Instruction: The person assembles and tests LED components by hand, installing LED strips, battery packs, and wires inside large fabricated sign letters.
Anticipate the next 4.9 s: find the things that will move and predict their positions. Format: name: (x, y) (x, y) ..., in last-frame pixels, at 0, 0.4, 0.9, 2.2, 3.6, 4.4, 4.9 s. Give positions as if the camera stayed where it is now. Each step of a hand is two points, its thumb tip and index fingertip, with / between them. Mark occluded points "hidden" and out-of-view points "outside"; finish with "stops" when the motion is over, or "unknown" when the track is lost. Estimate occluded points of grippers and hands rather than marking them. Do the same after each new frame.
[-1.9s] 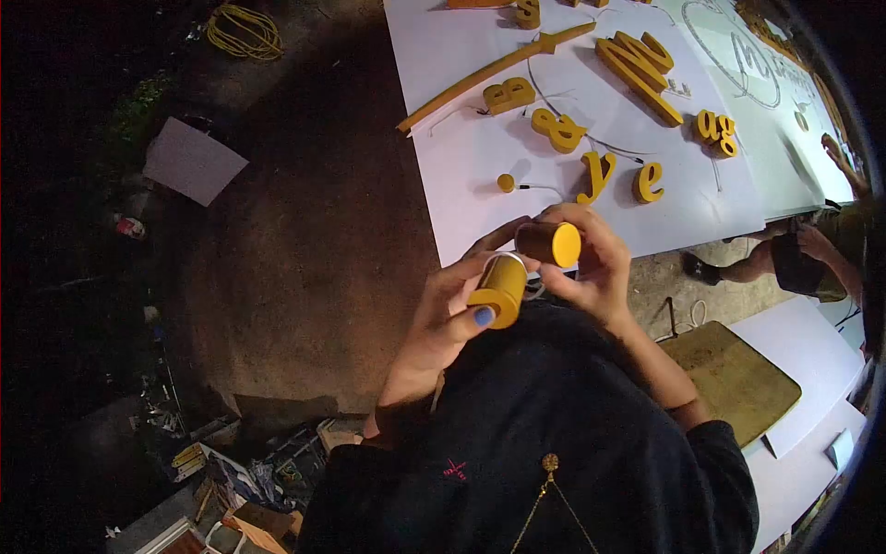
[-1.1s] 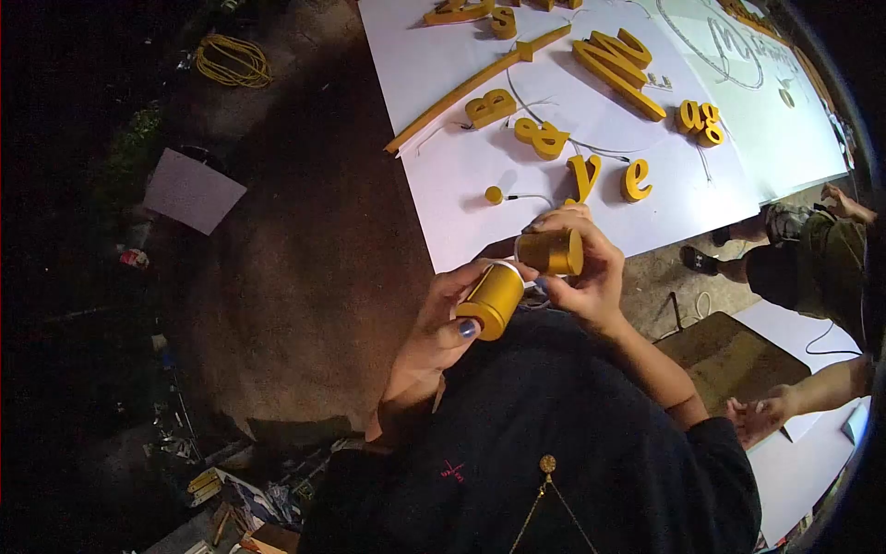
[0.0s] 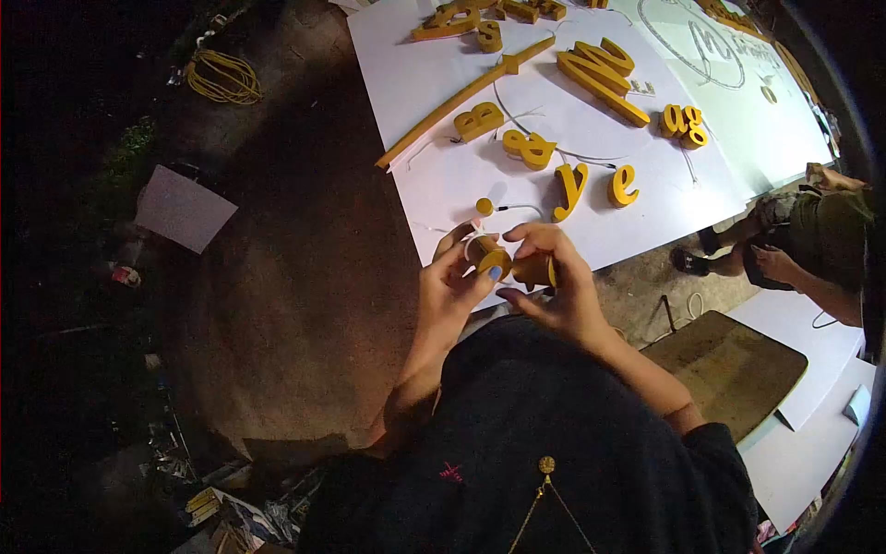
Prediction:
gold cylindrical sign shell: (490, 259) (499, 265) (521, 247) (535, 264) (527, 290) (517, 284) (523, 291)
gold cylindrical sign shell: (534, 270) (540, 283) (571, 259) hidden hidden hidden hidden
white LED disc with wire: (476, 247) (474, 252) (471, 258) (500, 255) (497, 275) hidden hidden
left hand: (495, 269)/(490, 235) (474, 261)/(487, 245) (452, 258)/(472, 244) (481, 264)/(499, 243) (476, 278)/(505, 260) (479, 269)/(527, 266) (481, 287)/(534, 281)
right hand: (509, 289)/(523, 247) (508, 289)/(527, 264) (530, 267)/(557, 242) (532, 287)/(547, 238) (541, 299)/(535, 260) (536, 336)/(501, 258) (561, 339)/(502, 275)

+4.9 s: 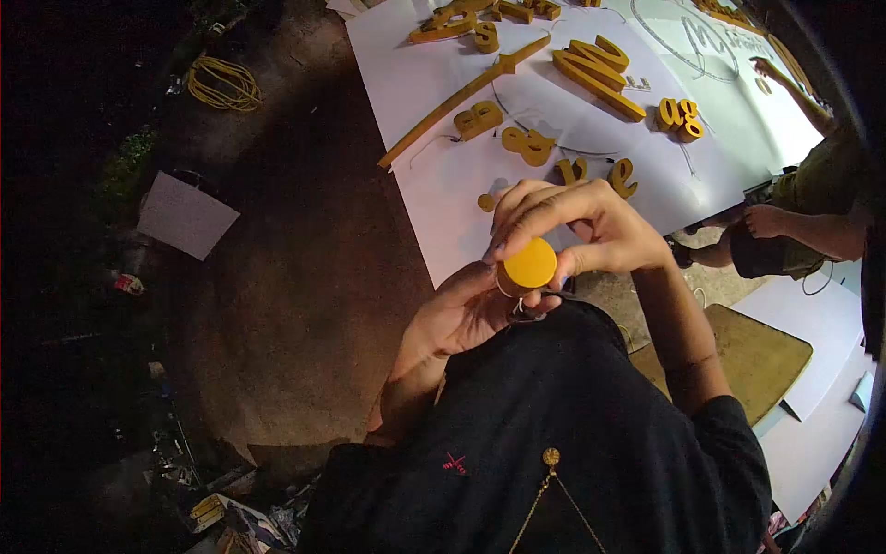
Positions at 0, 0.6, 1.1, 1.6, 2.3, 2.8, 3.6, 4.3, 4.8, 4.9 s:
gold cylindrical sign shell: (526, 266) (532, 312) (515, 307) (526, 288) (502, 306) (463, 313) (516, 296) (512, 275) (454, 255) (467, 251)
white LED disc with wire: hidden (505, 281) (493, 275) (499, 265) (485, 271) (458, 276) (488, 275) (483, 263) hidden hidden
white LED disc with wire: hidden hidden (528, 243) (521, 231) (520, 240) (503, 246) (505, 235) (498, 221) (497, 213) (503, 211)
left hand: (484, 265)/(536, 259) (480, 302)/(513, 251) (482, 300)/(527, 263) (496, 294)/(524, 251) (469, 286)/(519, 274) (439, 293)/(485, 275) (501, 308)/(516, 261) (494, 292)/(510, 246) (431, 247)/(474, 232) (429, 253)/(479, 233)
right hand: (566, 310)/(505, 248) (528, 324)/(517, 262) (512, 335)/(539, 242) (508, 326)/(533, 263) (519, 350)/(567, 210) (537, 346)/(607, 224) (515, 314)/(535, 265) (509, 311)/(535, 247) (515, 300)/(546, 222) (516, 296)/(542, 216)

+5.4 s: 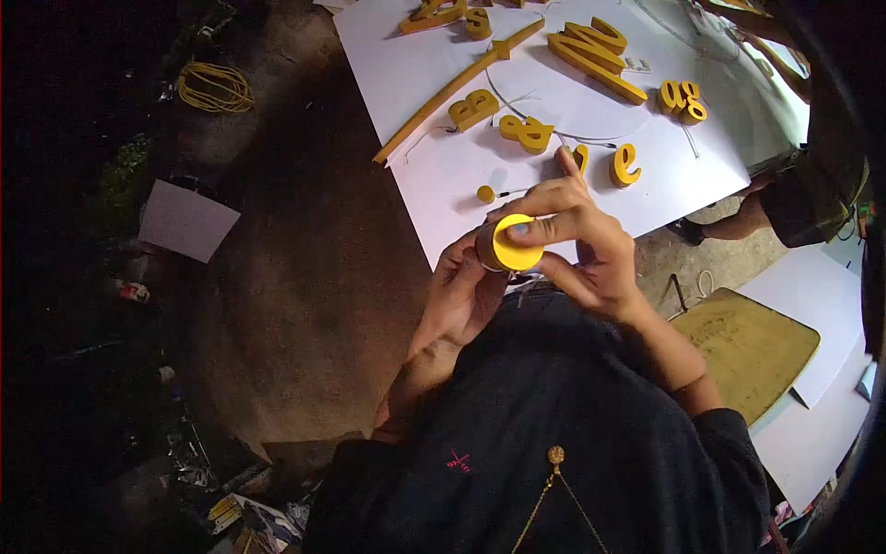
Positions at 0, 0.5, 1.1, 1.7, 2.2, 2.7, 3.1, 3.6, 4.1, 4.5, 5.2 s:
gold cylindrical sign shell: (511, 244) (516, 253) (502, 310) (566, 266) (521, 252) (503, 247) stops
gold cylindrical sign shell: (533, 227) (533, 227) (533, 227) (533, 227) (533, 227) (541, 215) (547, 205) (559, 237) (653, 289) (708, 313) (721, 326)
white LED disc with wire: hidden hidden (489, 278) (479, 260) (419, 268) (388, 293) (380, 252) (474, 269) (587, 327) (669, 356) (706, 388)
white LED disc with wire: (504, 217) (510, 216) (521, 248) (484, 230) (424, 243) (417, 262) (419, 228) (513, 230) (620, 276) (692, 302) (711, 336)
left hand: (473, 249)/(503, 217) (474, 257)/(495, 231) (482, 308)/(523, 279) (488, 276)/(499, 254) (405, 275)/(427, 257) (354, 299)/(399, 287) (353, 257)/(383, 239) (421, 268)/(486, 258) (527, 352)/(600, 298) (660, 383)/(668, 315) (707, 415)/(715, 353)
right hand: (522, 263)/(512, 235) (518, 278)/(518, 250) (515, 299)/(514, 334) (548, 286)/(570, 242) (502, 257)/(490, 240) (530, 233)/(524, 217) (549, 210)/(552, 190) (576, 259)/(587, 201) (654, 299)/(685, 279) (703, 321)/(729, 318) (716, 329)/(739, 331)

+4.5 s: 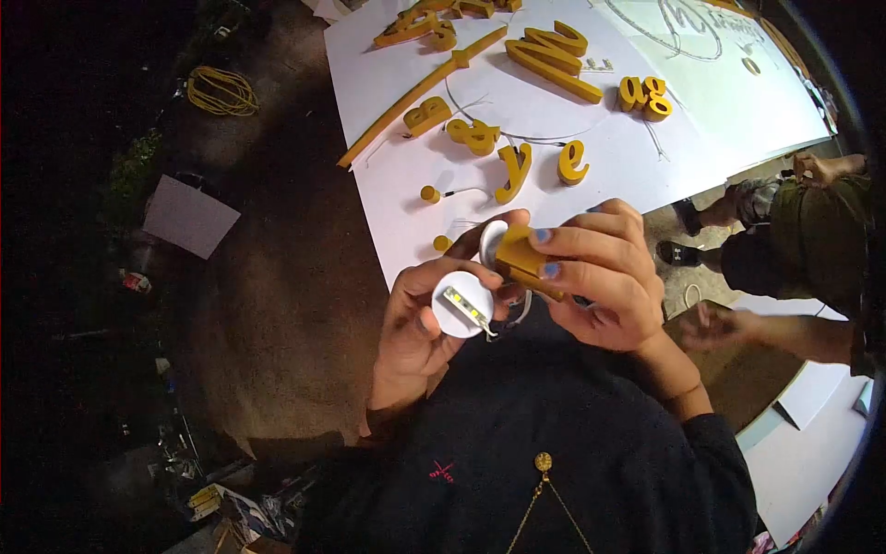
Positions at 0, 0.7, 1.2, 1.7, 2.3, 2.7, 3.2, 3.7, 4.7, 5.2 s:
gold cylindrical sign shell: (532, 263) (554, 283) (534, 287) (584, 365) (569, 362) (550, 336) (551, 220) (582, 173) (519, 179) (565, 170)
white LED disc with wire: (462, 305) (524, 346) (526, 337) (547, 393) (522, 381) (506, 346) (519, 259) (427, 206) (417, 220) (417, 220)
white LED disc with wire: (493, 245) (516, 284) (504, 271) (576, 319) (530, 332) (513, 303) (517, 231) (551, 179) (484, 196) (486, 210)
left hand: (412, 319)/(489, 269) (527, 389)/(538, 310) (523, 377)/(533, 309) (529, 427)/(569, 359) (511, 392)/(535, 365) (486, 352)/(525, 321) (500, 245)/(523, 240) (422, 205)/(427, 200) (493, 217)/(489, 174) (492, 230)/(487, 185)
right hand: (546, 280)/(544, 261) (569, 291)/(575, 283) (551, 301)/(558, 270) (541, 296)/(535, 264) (548, 341)/(511, 317) (552, 350)/(513, 322) (543, 238)/(529, 224) (576, 189)/(566, 168) (525, 192)/(503, 177) (580, 175)/(545, 165)

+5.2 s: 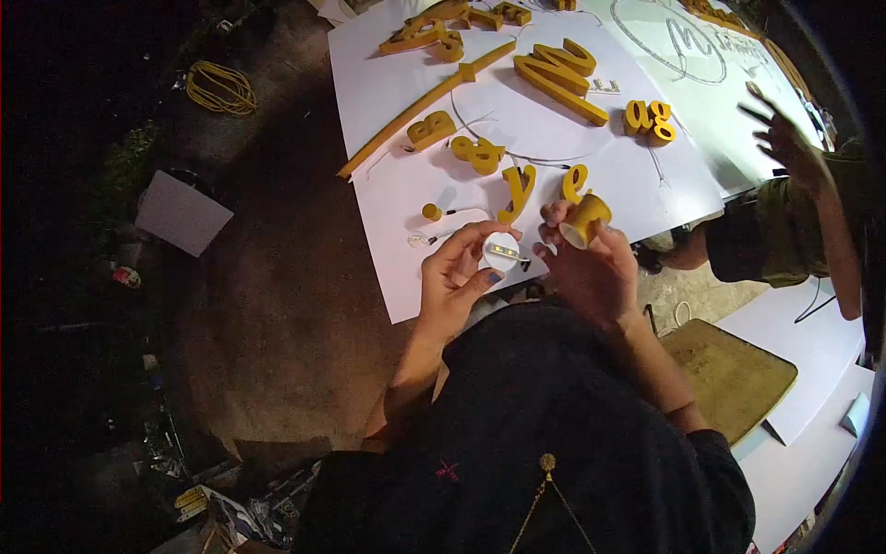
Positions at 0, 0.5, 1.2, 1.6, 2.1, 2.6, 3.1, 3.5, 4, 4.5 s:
gold cylindrical sign shell: (584, 222) (591, 229) (575, 273) (583, 281) (580, 289) (568, 288) (557, 283) (551, 282) (547, 288) (548, 327)
white LED disc with wire: (501, 252) (519, 252) (536, 273) (546, 282) (551, 292) (538, 292) (535, 314) (532, 315) (523, 319) hidden
left hand: (506, 273)/(503, 226) (522, 274)/(521, 229) (541, 295)/(531, 247) (549, 304)/(545, 253) (550, 310)/(546, 267) (543, 310)/(536, 260) (499, 283)/(542, 268) (495, 286)/(541, 278) (489, 294)/(525, 274) (496, 320)/(521, 274)
right hand: (597, 224)/(562, 210) (623, 218)/(578, 205) (578, 293)/(575, 241) (592, 302)/(589, 248) (589, 310)/(585, 257) (571, 318)/(577, 256) (589, 333)/(550, 246) (573, 338)/(548, 248) (560, 313)/(542, 263) (560, 368)/(538, 317)

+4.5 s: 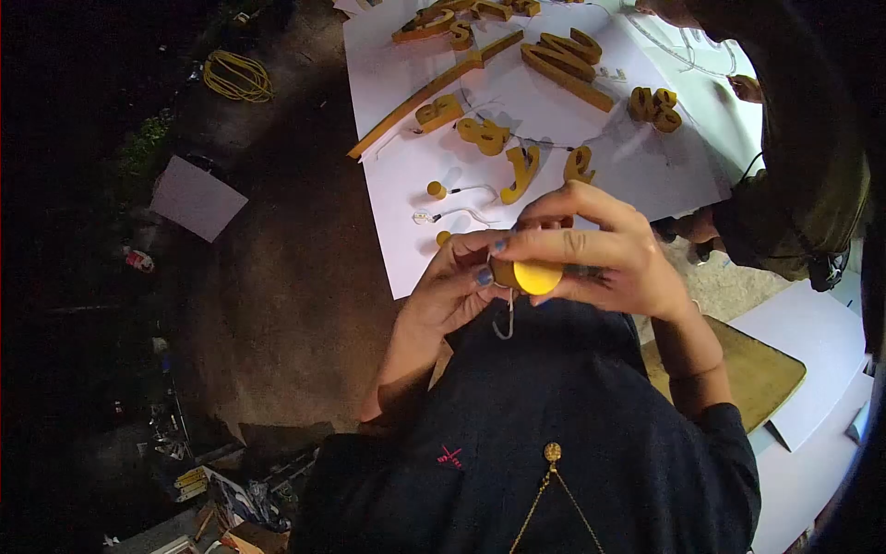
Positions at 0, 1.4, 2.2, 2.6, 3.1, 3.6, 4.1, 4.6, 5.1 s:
gold cylindrical sign shell: (527, 271) (515, 275) (527, 275) (514, 235) (493, 188) (435, 161) stops
white LED disc with wire: hidden (530, 248) (522, 246) (505, 220) hidden hidden hidden hidden hidden
left hand: (478, 267)/(505, 225) (501, 277)/(500, 243) (525, 288)/(509, 248) (516, 248)/(500, 227) (510, 249)/(499, 236) (500, 208)/(495, 179) (450, 224)/(453, 219) (407, 222)/(399, 207) (417, 221)/(413, 204)
right hand: (537, 310)/(509, 248) (534, 315)/(540, 239) (552, 275)/(508, 237) (521, 250)/(510, 212) (494, 191)/(494, 180) (437, 161)/(436, 158) (434, 155)/(433, 152) (422, 160)/(418, 144) (438, 242)/(442, 231)

